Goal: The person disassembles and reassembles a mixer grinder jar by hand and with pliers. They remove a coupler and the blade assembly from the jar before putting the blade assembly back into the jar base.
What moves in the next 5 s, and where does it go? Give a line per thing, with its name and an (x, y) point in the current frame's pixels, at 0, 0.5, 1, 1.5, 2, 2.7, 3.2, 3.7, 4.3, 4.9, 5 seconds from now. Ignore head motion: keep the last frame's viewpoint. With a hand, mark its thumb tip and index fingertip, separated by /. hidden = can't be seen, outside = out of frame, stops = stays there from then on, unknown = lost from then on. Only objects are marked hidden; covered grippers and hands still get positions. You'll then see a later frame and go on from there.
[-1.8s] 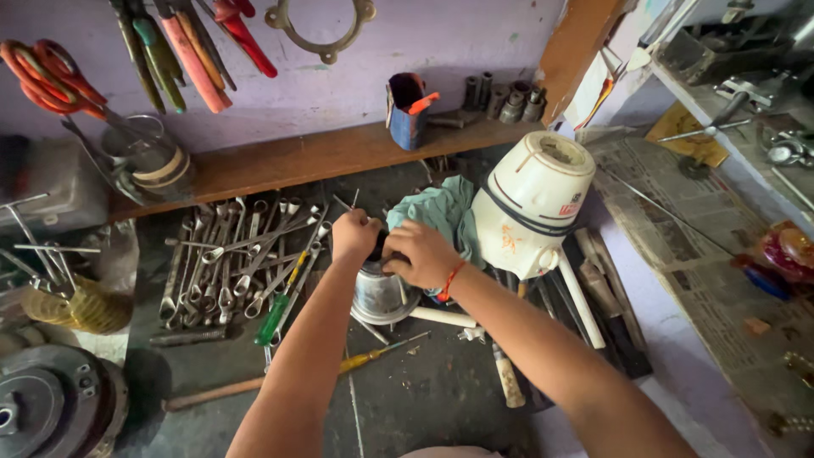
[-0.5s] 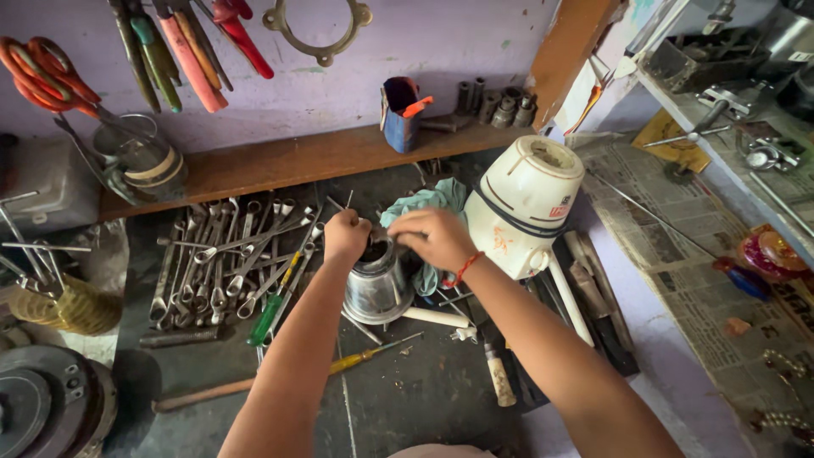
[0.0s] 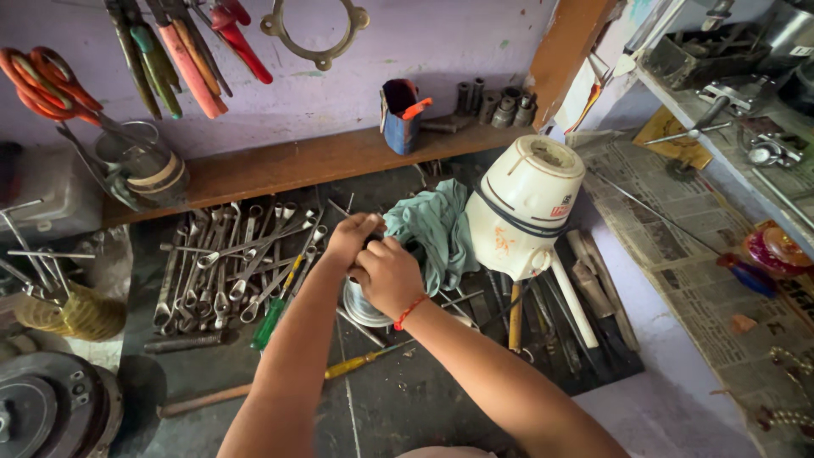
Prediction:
steel mixer grinder jar with black base: (366, 290) (373, 290) (379, 290) (373, 292) (375, 296) (387, 289) (387, 291) (384, 299) (385, 289) stops
left hand: (374, 216)/(382, 224) (361, 235)/(364, 230) (372, 227)/(379, 240) (366, 228)/(373, 233) (395, 228)/(386, 245) (383, 219)/(375, 230) (384, 222)/(376, 234) (385, 224)/(377, 234) (386, 223)/(374, 236) (379, 220)/(372, 231) (379, 219)/(372, 230)
right hand: (352, 270)/(363, 268) (372, 276)/(377, 269) (390, 273)/(384, 269) (371, 277)/(370, 273) (363, 270)/(366, 268) (392, 276)/(391, 268) (387, 279)/(386, 269) (375, 282)/(373, 276) (412, 254)/(407, 246) (396, 254)/(398, 234) (389, 286)/(402, 241)

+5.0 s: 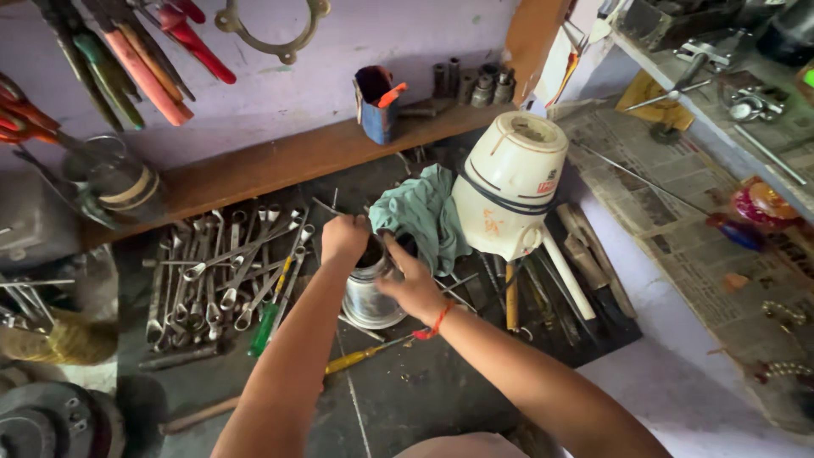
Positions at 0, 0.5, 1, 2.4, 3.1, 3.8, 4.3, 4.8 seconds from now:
steel mixer grinder jar with black base: (374, 285) (373, 285) (377, 287) (369, 292) (363, 298) stops
left hand: (363, 215)/(357, 227) (363, 215)/(358, 225) (363, 216)/(357, 227) (324, 263)/(313, 259) (353, 246)/(332, 237) (352, 236)/(334, 247) (360, 230)/(351, 232) (340, 230)/(346, 236)
right hand: (378, 283)/(387, 236) (386, 288)/(387, 229) (377, 278)/(379, 222) (351, 257)/(341, 236) (347, 265)/(344, 235) (356, 246)/(356, 235) (351, 255)/(356, 240) (363, 245)/(353, 238)

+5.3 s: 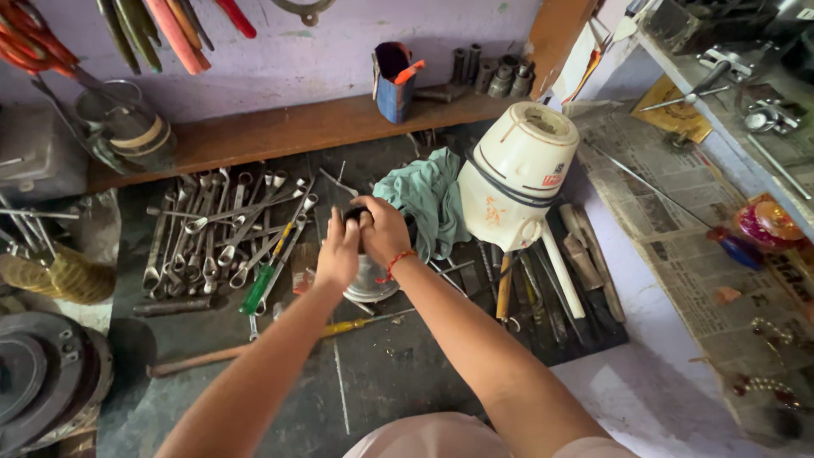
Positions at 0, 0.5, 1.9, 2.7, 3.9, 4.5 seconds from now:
small brown sandpaper piece: hidden hidden hidden hidden (362, 211) (379, 214)
left hand: (355, 232)/(343, 210) (357, 238)/(336, 217) (377, 212)/(359, 187) (348, 228)/(343, 221) (356, 218)/(356, 207) (373, 184)/(377, 194)
right hand: (367, 213)/(356, 203) (368, 212)/(357, 201) (362, 214)/(365, 183) (364, 213)/(361, 207) (383, 213)/(375, 207) (393, 252)/(370, 220)

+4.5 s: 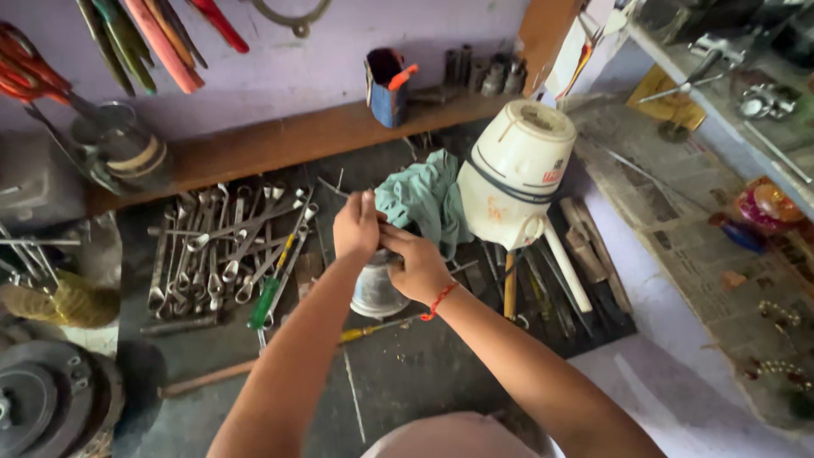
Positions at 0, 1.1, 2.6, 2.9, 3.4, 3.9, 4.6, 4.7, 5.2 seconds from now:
steel mixer grinder jar with black base: (378, 280) (376, 276) (384, 278) (376, 284) (386, 285) (313, 246) (376, 245) (377, 251) (368, 266)
small brown sandpaper piece: (379, 223) (370, 212) hidden hidden (405, 239) (418, 234) (422, 228) (423, 224) (409, 231)
left hand: (370, 193)/(375, 203) (357, 191)/(371, 193) (386, 199)/(377, 200) (391, 205)/(381, 211) (398, 284)/(390, 222) (369, 256)/(379, 224) (405, 258)/(404, 228) (399, 254)/(404, 222) (362, 255)/(394, 233)
right hand: (395, 260)/(371, 230) (404, 254)/(378, 234) (399, 242)/(393, 221) (382, 266)/(391, 227) (412, 244)/(401, 234) (424, 232)/(414, 227) (425, 229)/(416, 221) (430, 227)/(420, 220) (416, 232)/(408, 222)

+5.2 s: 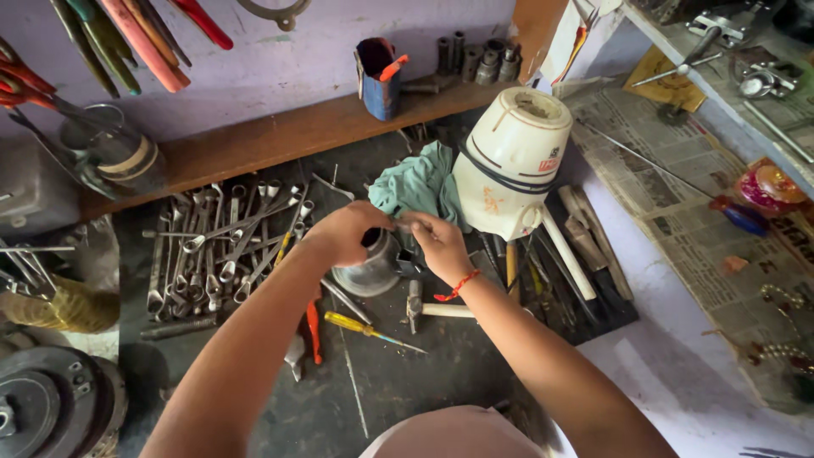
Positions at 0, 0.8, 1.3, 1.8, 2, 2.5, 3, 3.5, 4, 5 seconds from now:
small brown sandpaper piece: (406, 224) hidden hidden hidden hidden hidden (380, 225) (372, 207) (367, 200) (375, 205)
left hand: (359, 250)/(391, 227) (364, 269)/(379, 193) (348, 195)/(355, 207) (355, 196)/(355, 207) (353, 193)/(353, 205) (353, 191)/(352, 205) (355, 193)/(353, 206) (355, 192)/(354, 206) (356, 190)/(355, 203) (352, 194)/(346, 204)
right hand: (413, 225)/(405, 215) (380, 249)/(377, 210) (374, 238)/(368, 213) (378, 234)/(371, 211) (370, 226)/(361, 202) (376, 242)/(376, 224) (375, 229)/(380, 226) (366, 209)/(368, 205) (366, 202)/(365, 200) (370, 209)/(373, 206)

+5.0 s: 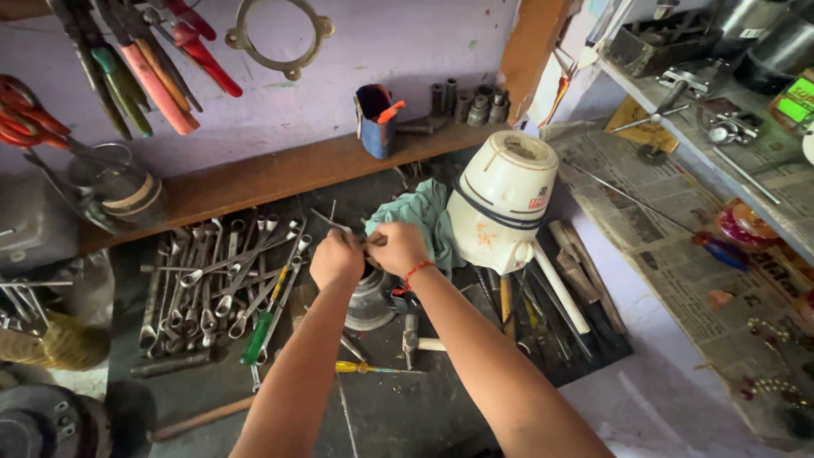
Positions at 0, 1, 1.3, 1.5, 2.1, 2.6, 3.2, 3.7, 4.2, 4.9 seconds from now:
small brown sandpaper piece: (373, 242) (370, 250) (361, 240) (369, 246) (370, 253) (363, 246) (376, 263) (366, 252) (362, 253) (373, 259)
left hand: (350, 231)/(344, 241) (351, 228)/(346, 242) (344, 229)/(346, 240) (353, 226)/(351, 240) (346, 240)/(350, 253) stops
right hand: (367, 245)/(370, 242) (369, 250)/(376, 250) (362, 246)/(360, 242) (365, 249)/(370, 247) (370, 251)/(375, 250) (361, 252)/(361, 247) (375, 261)/(379, 262) (363, 256)/(367, 252) (362, 256)/(366, 254) (375, 259)/(381, 259)

